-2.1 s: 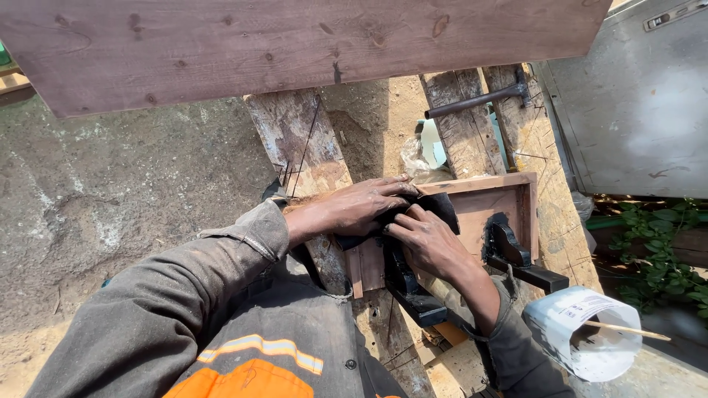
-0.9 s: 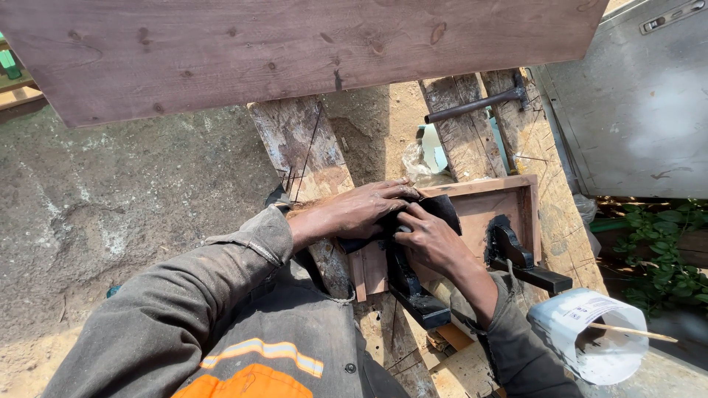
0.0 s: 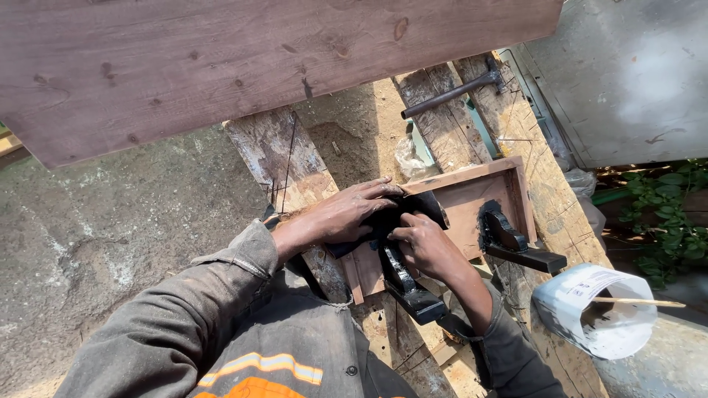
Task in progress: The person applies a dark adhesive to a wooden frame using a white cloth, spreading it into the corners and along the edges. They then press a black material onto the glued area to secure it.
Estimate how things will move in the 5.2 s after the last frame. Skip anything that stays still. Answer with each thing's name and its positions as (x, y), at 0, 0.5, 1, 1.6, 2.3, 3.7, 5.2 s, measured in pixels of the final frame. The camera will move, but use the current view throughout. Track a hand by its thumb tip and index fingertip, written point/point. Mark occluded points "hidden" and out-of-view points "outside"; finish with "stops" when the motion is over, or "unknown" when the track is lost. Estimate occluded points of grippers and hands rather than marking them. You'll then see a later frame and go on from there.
stained white cloth: hidden (433, 269) (438, 282) (427, 287) (415, 292) (424, 306) (428, 306)
curled black sheet: (389, 218) (399, 222) (406, 220) stops
left hand: (372, 231)/(397, 208) (375, 235)/(401, 210) (383, 234)/(407, 211) (385, 233)/(407, 213) (384, 234)/(411, 213) (384, 235)/(411, 212) (390, 235)/(415, 211)
right hand: (405, 243)/(397, 243) (421, 250)/(417, 243) (404, 261)/(396, 248) (400, 249)/(400, 247) (399, 264)/(392, 255) (417, 271)/(400, 266) (415, 260)/(405, 253)

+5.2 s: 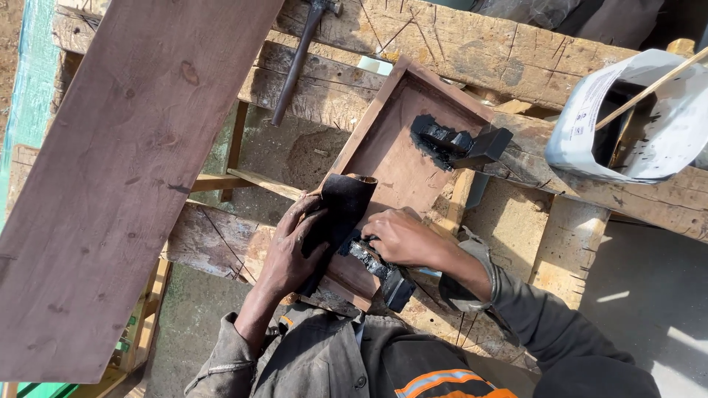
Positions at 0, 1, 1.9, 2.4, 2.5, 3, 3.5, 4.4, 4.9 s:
stained white cloth: (420, 270) (412, 258) (409, 255) (408, 247) (404, 260) (410, 265) (411, 255) (419, 255) (418, 251)
right hand: (375, 241)/(368, 238) (381, 253)/(372, 245) (382, 252)/(371, 246) (385, 231)/(377, 225) (378, 247)/(368, 237) (367, 240)/(364, 236) (382, 253)/(371, 243) (392, 258)/(386, 260) (385, 244)/(377, 248)

